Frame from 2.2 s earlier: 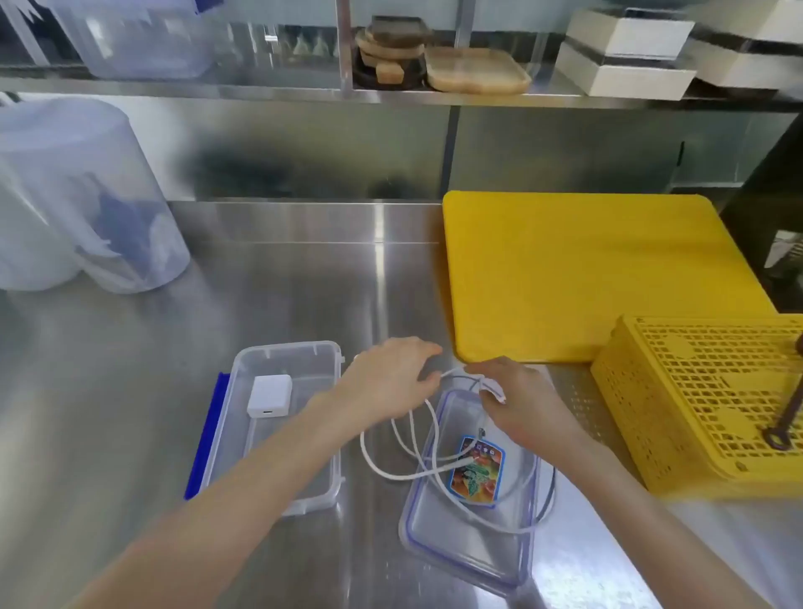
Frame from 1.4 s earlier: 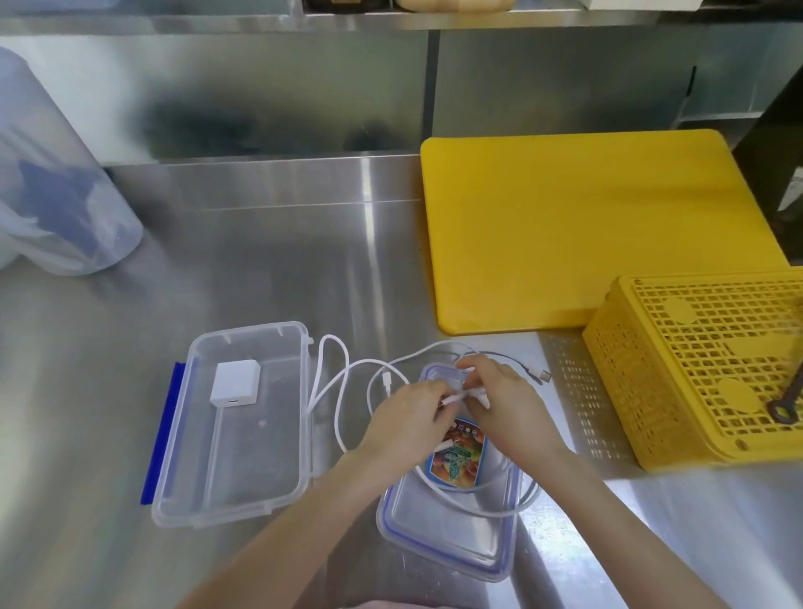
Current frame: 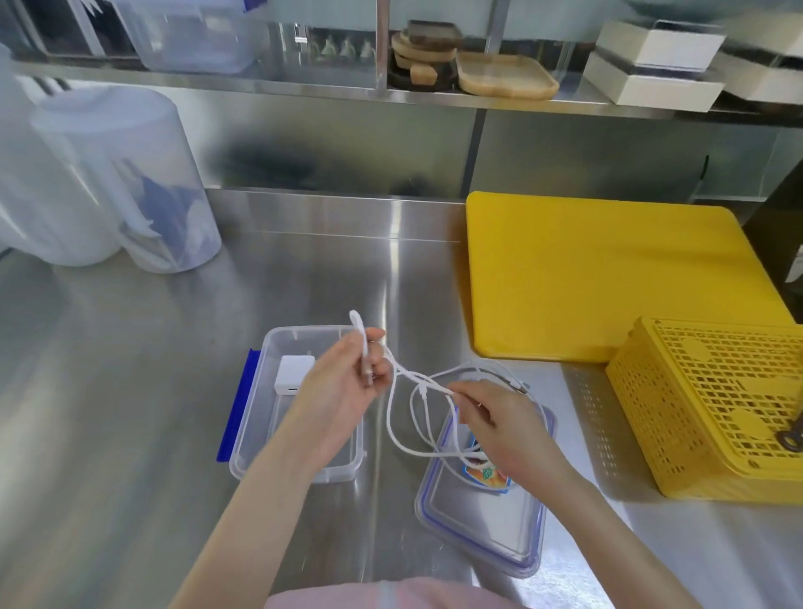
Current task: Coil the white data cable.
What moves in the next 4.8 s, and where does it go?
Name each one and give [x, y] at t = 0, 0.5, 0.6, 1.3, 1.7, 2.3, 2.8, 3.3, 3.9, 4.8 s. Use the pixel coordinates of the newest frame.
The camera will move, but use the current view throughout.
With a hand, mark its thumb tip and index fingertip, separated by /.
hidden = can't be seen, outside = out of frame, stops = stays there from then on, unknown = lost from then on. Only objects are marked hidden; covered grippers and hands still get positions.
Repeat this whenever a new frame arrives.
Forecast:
thick white data cable: [414, 378] [411, 382] [419, 372] [408, 383] [430, 361] [388, 356] [390, 306] [389, 392] [405, 382] [419, 312]
left hand: [365, 330]/[385, 335] [415, 368]/[429, 397] [425, 376]/[428, 405] [363, 340]/[376, 359] [397, 375]/[416, 400] [329, 331]/[362, 334] [311, 306]/[312, 345] [394, 349]/[418, 378] [370, 317]/[371, 346] [390, 340]/[390, 371]
right hand: [456, 389]/[435, 388] [428, 402]/[416, 418] [423, 403]/[428, 430] [449, 408]/[446, 422] [496, 313]/[481, 325] [437, 399]/[442, 432] [474, 389]/[453, 400] [418, 427]/[389, 417] [421, 416]/[430, 436] [533, 271]/[519, 286]

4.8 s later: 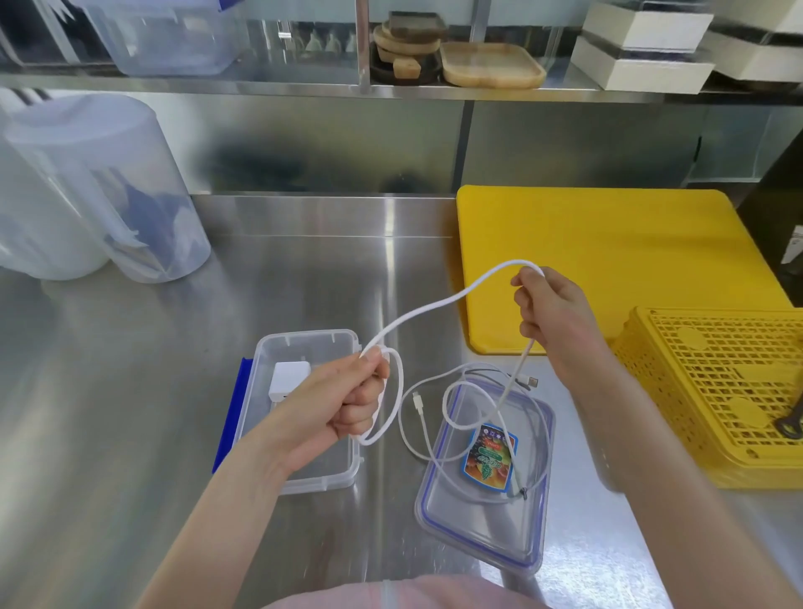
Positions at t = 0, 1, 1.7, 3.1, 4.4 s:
thick white data cable: [408, 316] [376, 360] [358, 326] [354, 269] [386, 302]
left hand: [379, 347]/[380, 379] [329, 363]/[321, 400] [299, 330]/[287, 369] [303, 203]/[300, 253] [353, 315]/[326, 341]
right hand: [522, 268]/[509, 285] [422, 331]/[406, 351] [432, 342]/[433, 349] [366, 408]/[365, 413] [443, 254]/[423, 263]

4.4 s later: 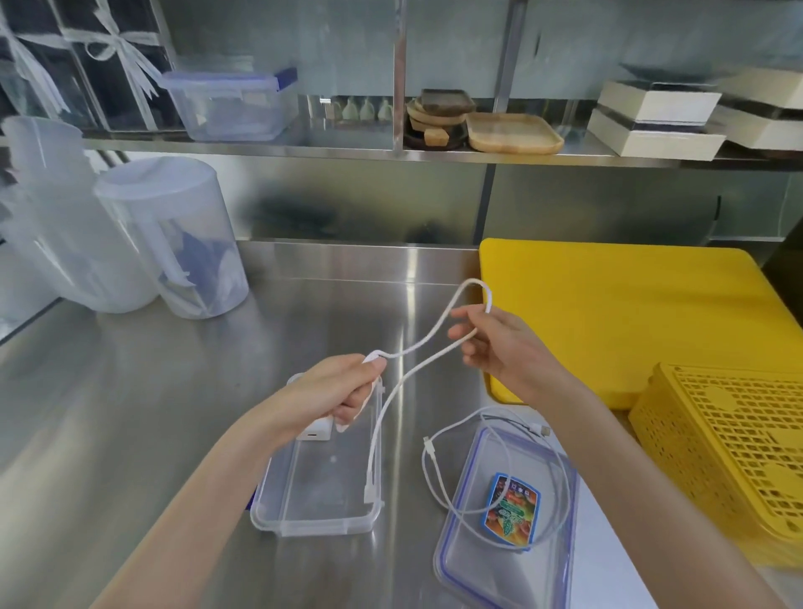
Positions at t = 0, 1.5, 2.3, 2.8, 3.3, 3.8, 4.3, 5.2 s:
thick white data cable: [414, 349] [354, 367] [408, 398] [437, 419] [434, 414] [410, 404] [365, 354] [405, 364]
left hand: [384, 360]/[359, 383] [331, 350]/[341, 369] [367, 355]/[371, 376] [385, 378]/[390, 403] [389, 389]/[398, 412] [404, 396]/[403, 426] [320, 311]/[325, 331] [353, 309]/[360, 333]
right hand: [468, 305]/[449, 314] [399, 426]/[395, 411] [428, 379]/[412, 379] [423, 405]/[417, 396] [410, 403]/[402, 392] [425, 395]/[413, 388] [455, 450]/[436, 448] [392, 400]/[374, 421]

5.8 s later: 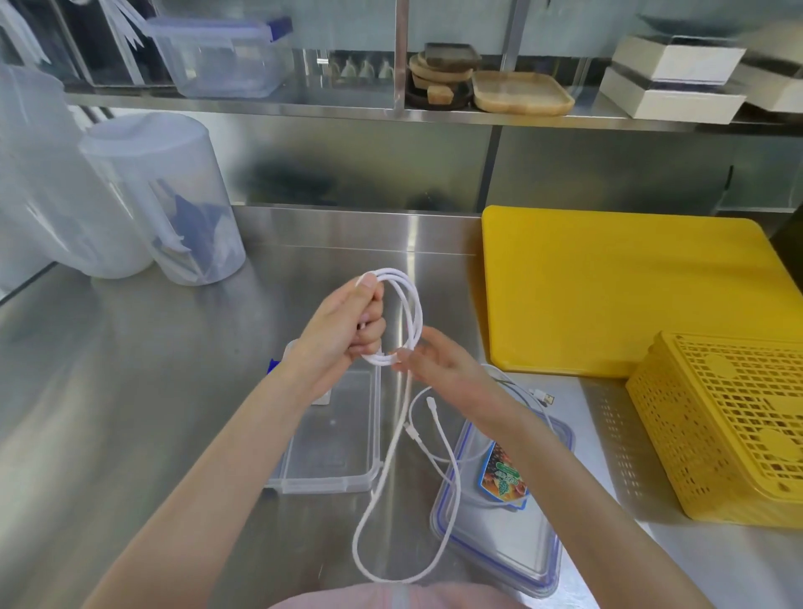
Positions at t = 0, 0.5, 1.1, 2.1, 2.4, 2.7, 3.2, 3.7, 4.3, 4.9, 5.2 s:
thick white data cable: [412, 337] [411, 335] [432, 388] [422, 432] [426, 422] [423, 388] [401, 339] [361, 240] [404, 297] [433, 324] [443, 364]
left hand: [372, 275]/[377, 301] [364, 284]/[368, 309] [404, 331]/[437, 354] [431, 344]/[426, 404] [430, 338]/[415, 375] [393, 321]/[364, 355] [358, 267]/[339, 306] [274, 148]/[274, 202] [339, 237]/[334, 282] [370, 270]/[367, 313] [400, 303]/[390, 345]
right hand: [395, 352]/[390, 342] [429, 338]/[409, 335] [457, 318]/[438, 346] [430, 347]/[431, 373] [421, 350]/[417, 366] [442, 352]/[420, 362] [398, 523]/[403, 503] [433, 472]/[433, 469] [478, 352]/[454, 359] [442, 391]/[423, 381] [438, 370]/[434, 367]

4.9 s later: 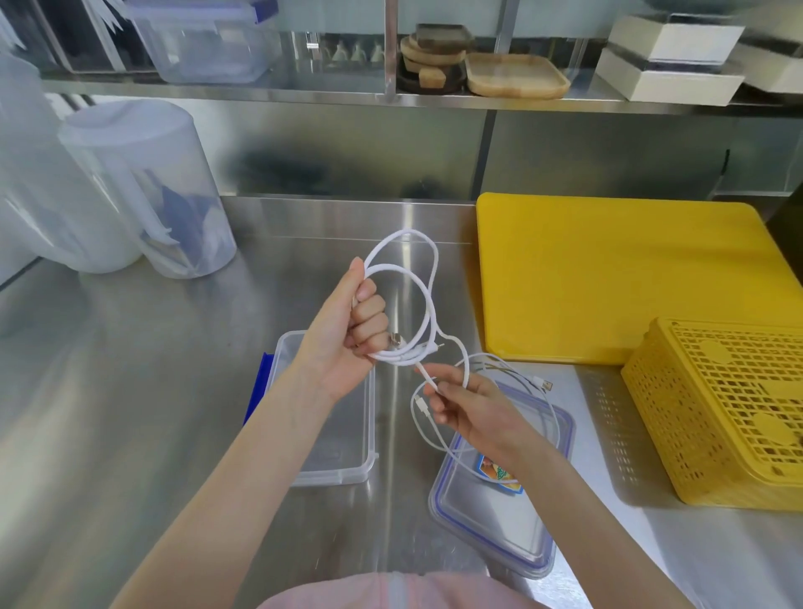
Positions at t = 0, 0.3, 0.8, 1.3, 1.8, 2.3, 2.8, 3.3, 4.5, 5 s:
thick white data cable: [427, 314] [436, 355] [433, 368] [380, 333] [319, 294] [394, 326] [384, 331] [361, 323] [376, 341] [377, 311]
left hand: [361, 260]/[358, 304] [392, 294]/[382, 336] [396, 308]/[379, 346] [333, 258]/[326, 302] [240, 239]/[258, 277] [348, 261]/[345, 303] [343, 270]/[330, 311] [320, 260]/[330, 298] [333, 269]/[342, 306] [322, 267]/[336, 299]
right hand: [437, 382]/[417, 372] [432, 361]/[428, 358] [415, 376]/[419, 379] [443, 402]/[418, 408] [520, 390]/[495, 391] [383, 351]/[374, 346] [463, 302]/[452, 323] [441, 403]/[434, 420] [396, 353]/[376, 373] [458, 352]/[444, 335]

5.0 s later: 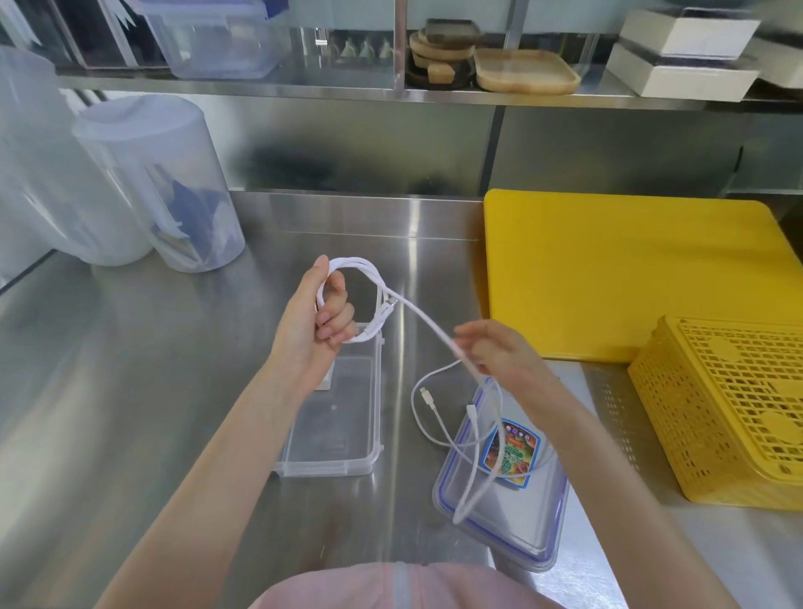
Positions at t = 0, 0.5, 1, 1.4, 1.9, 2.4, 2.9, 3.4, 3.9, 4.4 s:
thick white data cable: [384, 304] [407, 335] [417, 384] [410, 417] [408, 407] [418, 419] [420, 408] [422, 364] [382, 267] [430, 307]
left hand: [330, 260]/[344, 291] [350, 279]/[367, 311] [399, 339]/[435, 365] [425, 352]/[428, 399] [405, 365]/[420, 390] [430, 370]/[422, 389] [427, 359]/[432, 384] [387, 288]/[387, 324] [320, 194]/[331, 227] [380, 262]/[382, 299]
right hand: [464, 346]/[450, 329] [396, 338]/[382, 335] [430, 345]/[413, 336] [416, 372]/[392, 359] [421, 362]/[404, 359] [422, 363]/[411, 365] [426, 359]/[425, 374] [431, 362]/[410, 373] [438, 445]/[436, 455] [489, 322]/[474, 338]

